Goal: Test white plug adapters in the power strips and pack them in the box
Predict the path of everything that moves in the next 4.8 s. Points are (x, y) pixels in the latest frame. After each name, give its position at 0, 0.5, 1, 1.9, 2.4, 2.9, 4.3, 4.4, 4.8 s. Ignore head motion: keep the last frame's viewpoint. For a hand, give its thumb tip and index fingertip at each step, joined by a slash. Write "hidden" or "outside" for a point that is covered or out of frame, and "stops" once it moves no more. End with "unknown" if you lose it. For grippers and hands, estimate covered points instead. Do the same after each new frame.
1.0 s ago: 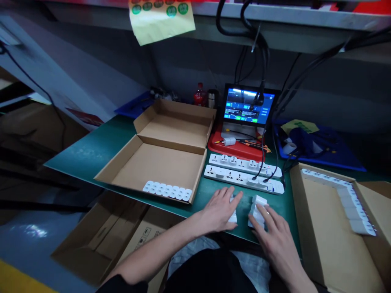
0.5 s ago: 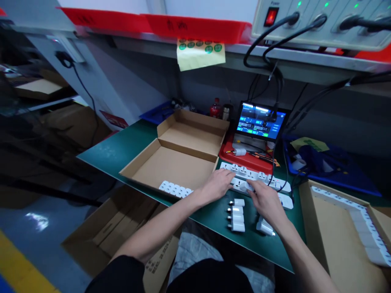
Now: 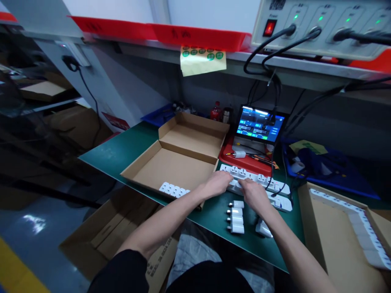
black test cable: (271, 173) (275, 176) (257, 167) (241, 169) stops
black test cable: (285, 182) (284, 184) (269, 181) (252, 174) stops
pair of white plug adapters: (267, 198) (267, 198) hidden hidden (274, 197) (271, 195) (201, 190) stops
white plug adapter: hidden hidden hidden hidden hidden hidden hidden (250, 235) (262, 196)
left hand: (230, 185)/(230, 183) (265, 194)/(263, 193) (253, 181)/(251, 185) (232, 179)/(231, 183) (260, 198)/(264, 195) (276, 192)/(273, 182) (242, 242)/(243, 241) (250, 235)/(252, 230) (257, 194)/(260, 193)
right hand: (243, 188)/(238, 184) (278, 196)/(277, 198) (262, 188)/(261, 191) (246, 183)/(245, 184) (278, 197)/(273, 191) (279, 200)/(276, 191) (275, 200)/(269, 193) stops

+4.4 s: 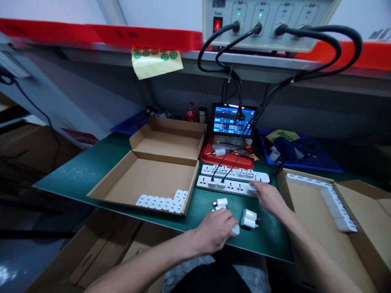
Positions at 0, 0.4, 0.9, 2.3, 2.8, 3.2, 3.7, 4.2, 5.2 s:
black test cable: (218, 167) (218, 167) (219, 165) (247, 167) stops
black test cable: (230, 169) (230, 169) (230, 169) (260, 174) stops
pair of white plug adapters: (217, 185) (217, 185) hidden hidden hidden (219, 177) (208, 188) (166, 192) (166, 193)
white plug adapter: (235, 230) (244, 188) hidden (245, 189) stops
left hand: (233, 229)/(235, 224) (237, 188)/(241, 187) (230, 184)/(230, 184) (245, 183)/(243, 187) (229, 185)/(230, 177) (212, 183)/(215, 178) (215, 191)/(212, 177) (175, 181)/(170, 192) (208, 187)/(212, 181)
right hand: (256, 191)/(250, 186) (256, 192)/(250, 187) (240, 186)/(237, 181) (255, 186)/(256, 189) (237, 188)/(233, 186) (225, 178)/(223, 172) (230, 194)/(229, 188) (246, 209)/(245, 206) (231, 185)/(222, 181)

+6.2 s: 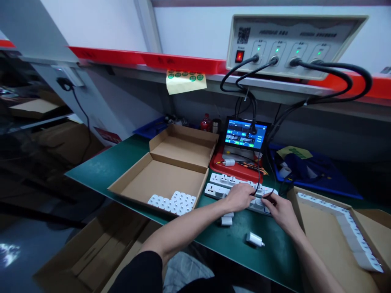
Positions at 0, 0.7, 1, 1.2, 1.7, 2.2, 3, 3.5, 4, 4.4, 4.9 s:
black test cable: (258, 181) (225, 171) stops
black test cable: (272, 189) (240, 179) (239, 180) (240, 179) (240, 179) (240, 179) (240, 179) (240, 179) (240, 179) (240, 179) (249, 181)
white plug adapter: (265, 207) hidden hidden hidden (267, 198) (238, 200) hidden hidden hidden hidden hidden
white plug adapter: (254, 203) hidden hidden hidden (252, 200) (233, 197) hidden hidden hidden hidden hidden
white plug adapter: (255, 239) (255, 239) (255, 239) (255, 239) (255, 239) (255, 239) (265, 206) (259, 204) stops
white plug adapter: hidden hidden hidden hidden hidden hidden hidden (234, 228) (251, 201) stops
left hand: (256, 198)/(253, 199) (221, 185)/(220, 188) (220, 187)/(220, 190) (221, 186)/(220, 188) (248, 204)/(253, 202) (237, 204)/(234, 184) (189, 195)/(189, 193) (232, 229)/(236, 228) (245, 201)/(249, 200) (238, 194)/(235, 193) (222, 187)/(223, 189)
right hand: (262, 199)/(263, 201) (232, 190)/(231, 192) (231, 190)/(230, 192) (244, 194)/(243, 191) (269, 200)/(266, 192) (246, 203)/(243, 195) (263, 209)/(260, 201) (263, 207)/(257, 201) (264, 208)/(258, 202) (248, 199)/(246, 193) (242, 188)/(242, 189)

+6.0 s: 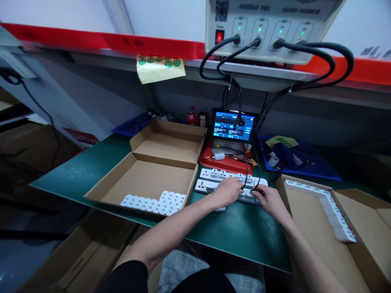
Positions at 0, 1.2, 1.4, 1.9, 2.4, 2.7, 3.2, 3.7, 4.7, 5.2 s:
pair of white plug adapters: (210, 188) (204, 185) (166, 179) hidden hidden hidden hidden hidden hidden hidden
white plug adapter: (221, 208) (221, 208) (217, 206) (215, 204) (207, 183) (208, 187) stops
stack of white plug adapters: hidden hidden hidden hidden (299, 186) (299, 186) (299, 186) (310, 189) (311, 195) (314, 198)
stack of white plug adapters: hidden hidden hidden hidden (332, 209) (332, 209) (340, 216) (338, 211) (332, 202) (334, 203)
left hand: (243, 192)/(241, 191) (208, 188)/(207, 176) (173, 182)/(172, 177) (187, 195)/(186, 180) (209, 184)/(212, 179) (209, 187)/(212, 185) (284, 212)/(287, 205) (294, 188)/(294, 189) (307, 203)/(311, 197) (308, 209)/(313, 194)
right hand: (252, 191)/(252, 194) (210, 186)/(210, 182) (214, 206)/(214, 197) (214, 205)/(213, 197) (239, 213)/(236, 204) (266, 220)/(261, 214) (343, 237)/(346, 236) (333, 222)/(342, 224) (337, 213)/(339, 214) (331, 220)/(328, 221)

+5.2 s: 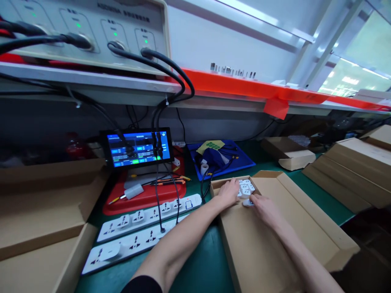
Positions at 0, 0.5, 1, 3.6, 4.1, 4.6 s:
stack of white plug adapters: (241, 188) (240, 190) (242, 191) outside outside outside
stack of white plug adapters: (249, 190) (247, 187) (249, 190) (186, 280) (199, 263) (214, 246)
left hand: (239, 202)/(239, 186) (240, 205)/(240, 185) (240, 207)/(239, 187) outside/(137, 271) outside outside/(143, 260)
right hand: (254, 204)/(252, 205) (253, 187)/(254, 187) (258, 191)/(258, 193) outside/(186, 252) unknown

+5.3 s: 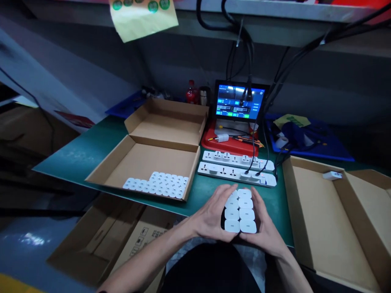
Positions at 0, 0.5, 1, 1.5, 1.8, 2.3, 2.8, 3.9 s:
black test cable: (252, 160) (252, 160) (252, 160) (252, 160) (252, 160) (252, 160) (253, 155) (221, 153)
black test cable: (266, 163) (266, 163) (266, 163) (266, 163) (266, 163) (267, 161) (269, 161) (235, 155)
stack of white plug adapters: (232, 212) (233, 214) (225, 203) stops
stack of white plug adapters: (247, 211) (249, 213) (248, 206) (248, 200) stops
left hand: (233, 233)/(236, 185) (236, 231)/(253, 207) (226, 219)/(235, 190) (219, 180)/(221, 164) (214, 170)/(214, 170) (227, 172)/(227, 167) (250, 170)/(249, 172) (216, 165)/(215, 169)
right hand: (240, 233)/(252, 189) (242, 234)/(257, 187) (244, 215)/(244, 191) (244, 196)/(239, 183) (229, 171)/(224, 166) (246, 173)/(245, 173) (260, 174)/(260, 176) (226, 167)/(225, 169)

